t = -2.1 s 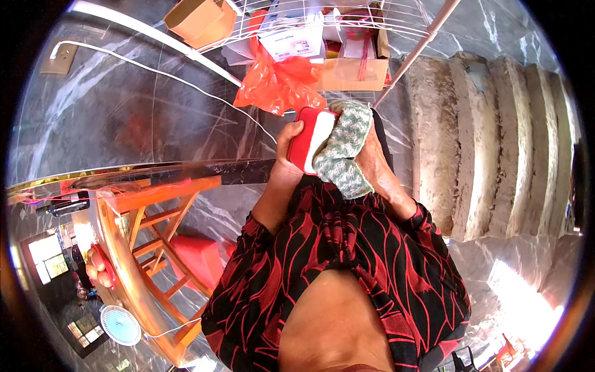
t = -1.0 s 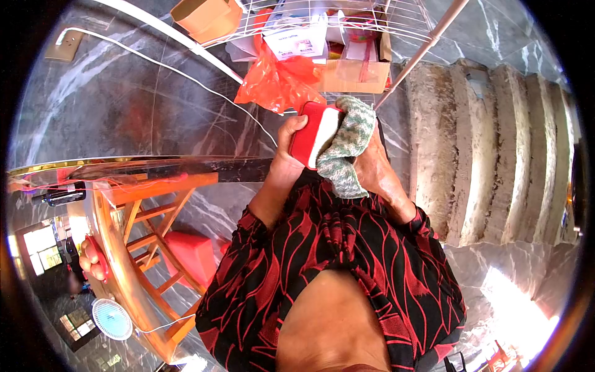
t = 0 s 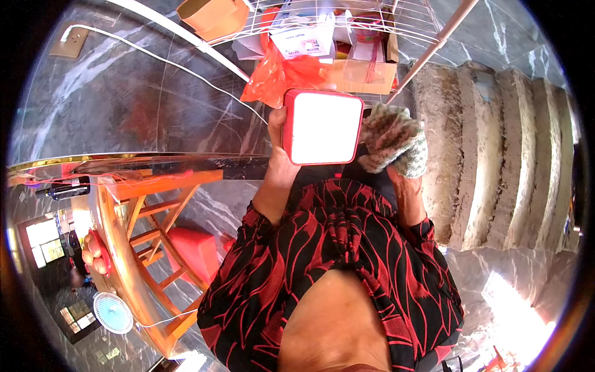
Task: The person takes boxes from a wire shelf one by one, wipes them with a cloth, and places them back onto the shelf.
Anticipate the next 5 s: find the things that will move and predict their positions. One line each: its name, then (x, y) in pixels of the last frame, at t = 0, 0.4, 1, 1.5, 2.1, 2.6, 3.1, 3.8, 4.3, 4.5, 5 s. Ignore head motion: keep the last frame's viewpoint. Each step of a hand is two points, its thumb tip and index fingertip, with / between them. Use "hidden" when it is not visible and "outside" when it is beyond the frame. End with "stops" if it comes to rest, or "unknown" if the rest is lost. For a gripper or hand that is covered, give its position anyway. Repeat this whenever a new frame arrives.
red square tin box: (322, 127) (327, 127) (333, 130) (323, 128) (335, 135) (339, 141) (336, 135) (338, 139) (336, 134) (312, 123) (315, 125)
green and white knitted cloth: (394, 139) (362, 165) (366, 146) (382, 148) (372, 140) (383, 142) (372, 142) (380, 138) (378, 139) (391, 139) (399, 140)
left hand: (271, 108)/(327, 88) (287, 106)/(332, 86) (295, 109)/(345, 93) (284, 109)/(323, 92) (309, 116)/(349, 98) (310, 122)/(352, 100) (300, 118)/(349, 98) (314, 123)/(352, 100) (300, 113)/(342, 99) (265, 110)/(294, 96) (295, 134)/(288, 86)
right hand: (405, 129)/(390, 131) (348, 155)/(349, 141) (359, 134)/(358, 127) (369, 141)/(365, 122) (352, 140)/(368, 115) (373, 131)/(379, 114) (346, 152)/(371, 111) (373, 128)/(376, 113) (362, 134)/(372, 117) (397, 134)/(389, 126) (413, 147)/(405, 138)

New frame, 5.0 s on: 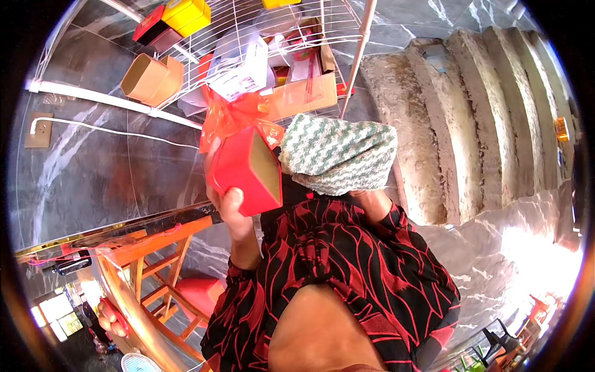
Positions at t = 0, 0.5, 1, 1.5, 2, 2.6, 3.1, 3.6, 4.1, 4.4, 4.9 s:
red square tin box: (246, 171) (296, 159) (299, 159) (308, 156) (303, 152) (305, 133) (287, 128) (256, 122) (237, 27) (234, 7) (232, 5)
green and white knitted cloth: (339, 153) (331, 164) (336, 150) (340, 147) (338, 144) (340, 139) (332, 107) (312, 24) (308, 23) stops
left hand: (229, 186)/(217, 142) (304, 178)/(269, 132) (300, 167)/(267, 134) (306, 193)/(268, 130) (300, 183)/(267, 126) (292, 160)/(275, 133) (265, 150)/(258, 127) (223, 137)/(224, 118) (206, 29)/(212, 30) (211, 5)/(215, 9) (238, 16)/(218, 17)
right hand: (356, 155)/(345, 149) (318, 134)/(300, 129) (326, 130)/(316, 129) (329, 131)/(319, 130) (331, 120)/(314, 114) (335, 123)/(328, 113) (339, 88)/(320, 90) (312, 17)/(318, 23) (309, 22)/(314, 22) (308, 21)/(313, 20) (306, 19)/(310, 19)

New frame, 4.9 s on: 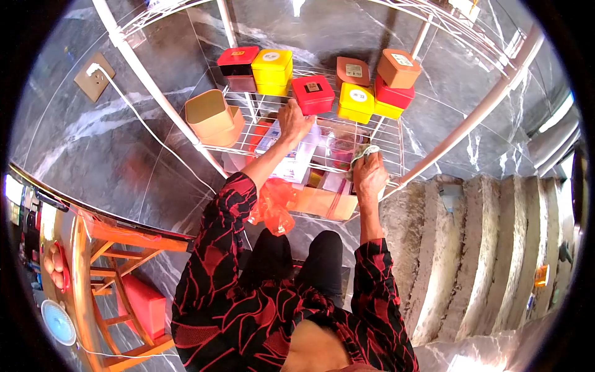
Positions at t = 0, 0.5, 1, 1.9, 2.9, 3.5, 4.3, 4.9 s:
red square tin box: (313, 94) (311, 84) (305, 80) stops
green and white knitted cloth: (364, 155) (365, 154) (364, 154) (365, 154) (366, 156) (366, 167) (321, 251) (301, 260)
brown tin box with white label: (352, 72) (352, 72) (352, 72) (353, 71) (354, 58) (305, 215) (280, 258) (269, 267)
left hand: (313, 113)/(297, 102) (316, 102)/(311, 85) (315, 95)/(322, 79) (351, 74)/(344, 77) (352, 62)/(341, 59) (278, 212)/(295, 203) (269, 279)/(270, 236) (261, 283)/(262, 235)
right hand: (365, 155)/(368, 155) (364, 156)/(369, 155) (364, 155)/(368, 154) (364, 155)/(370, 154) (364, 156)/(370, 155) (372, 161)/(369, 158) (304, 246)/(311, 220) (281, 264)/(298, 222)

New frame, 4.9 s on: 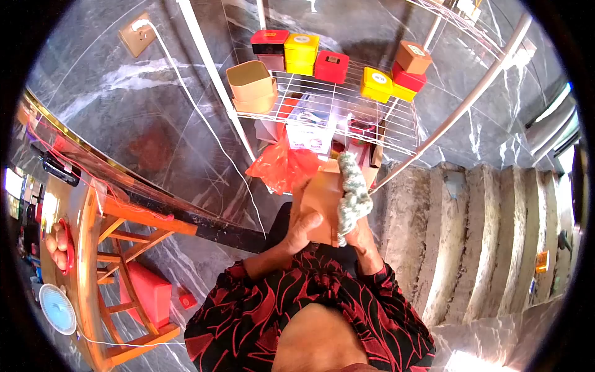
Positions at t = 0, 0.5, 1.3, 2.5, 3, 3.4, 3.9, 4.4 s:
green and white knitted cloth: (353, 197) (336, 219) (356, 208) (376, 202) (342, 222) (336, 216) (356, 217) (337, 227)
brown tin box with white label: (324, 205) (310, 194) (326, 205) (344, 222) (321, 199) (316, 202) (329, 220) (322, 220)
left hand: (319, 218)/(314, 178) (305, 200)/(306, 169) (326, 230)/(307, 172) (342, 245)/(335, 188) (324, 202)/(324, 173) (326, 202)/(325, 174) (325, 223)/(331, 190) (326, 202)/(334, 190)
right hand: (338, 199)/(347, 166) (308, 235)/(326, 187) (325, 211)/(338, 171) (360, 216)/(366, 181) (308, 242)/(325, 191) (318, 219)/(331, 175) (359, 193)/(344, 182) (329, 221)/(337, 195)

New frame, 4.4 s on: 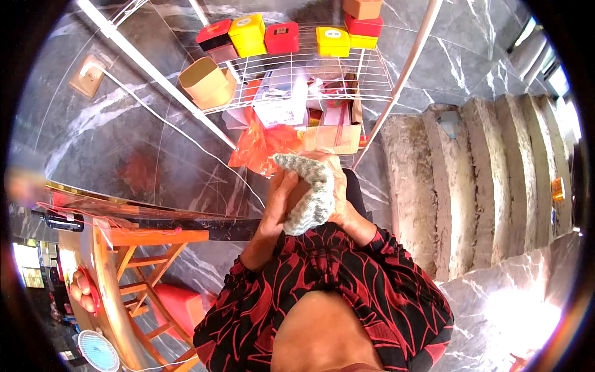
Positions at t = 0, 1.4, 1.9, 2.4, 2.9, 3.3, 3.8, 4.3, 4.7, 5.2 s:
green and white knitted cloth: (311, 193) (333, 176) (336, 179) (325, 182) (339, 178) (317, 180) (363, 169) (317, 186) (345, 161) (350, 153)
brown tin box with white label: (297, 191) (296, 195) (298, 189) (293, 167) (306, 194) (290, 170) (319, 184) (287, 155) (307, 166) (317, 173)
left hand: (294, 171)/(304, 156) (291, 195)/(286, 164) (268, 185)/(285, 166) (267, 174)/(274, 155) (280, 185)/(299, 168) (266, 176)/(278, 155) (306, 194)/(305, 153) (284, 167)/(259, 148) (269, 171)/(263, 135) (311, 204)/(292, 146)
right hand: (301, 190)/(303, 160) (331, 154)/(314, 149) (327, 154)/(304, 144) (301, 169)/(314, 135) (338, 185)/(329, 157) (305, 171)/(313, 141) (364, 150)/(348, 140) (320, 161)/(319, 141) (347, 148)/(329, 142) (353, 148)/(339, 144)

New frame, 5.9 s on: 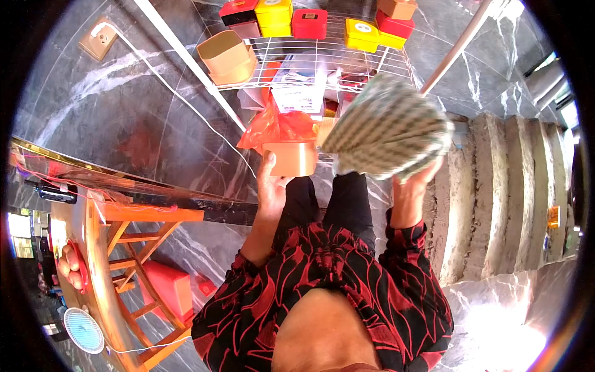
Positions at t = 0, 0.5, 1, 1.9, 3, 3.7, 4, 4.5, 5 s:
green and white knitted cloth: (389, 130) (401, 156) (357, 168) (352, 183) (358, 172) (353, 173) (350, 171) (361, 161) (345, 179)
brown tin box with white label: (290, 156) (307, 160) (324, 167) (329, 179) (326, 164) (314, 164) (316, 170) (326, 188) (316, 167)
left hand: (269, 156)/(275, 144) (283, 160)/(288, 140) (312, 168)/(316, 152) (347, 198)/(326, 149) (330, 192)/(305, 135) (311, 174)/(300, 131) (315, 177)/(310, 137) (322, 197)/(322, 149) (316, 176)/(304, 138)
right hand: (432, 136)/(413, 115) (379, 137)/(382, 132) (333, 161)/(343, 140) (343, 177)/(339, 159) (328, 168)/(346, 139) (331, 180)/(339, 149) (328, 189)/(334, 157) (329, 191)/(335, 157) (322, 188)/(331, 154)

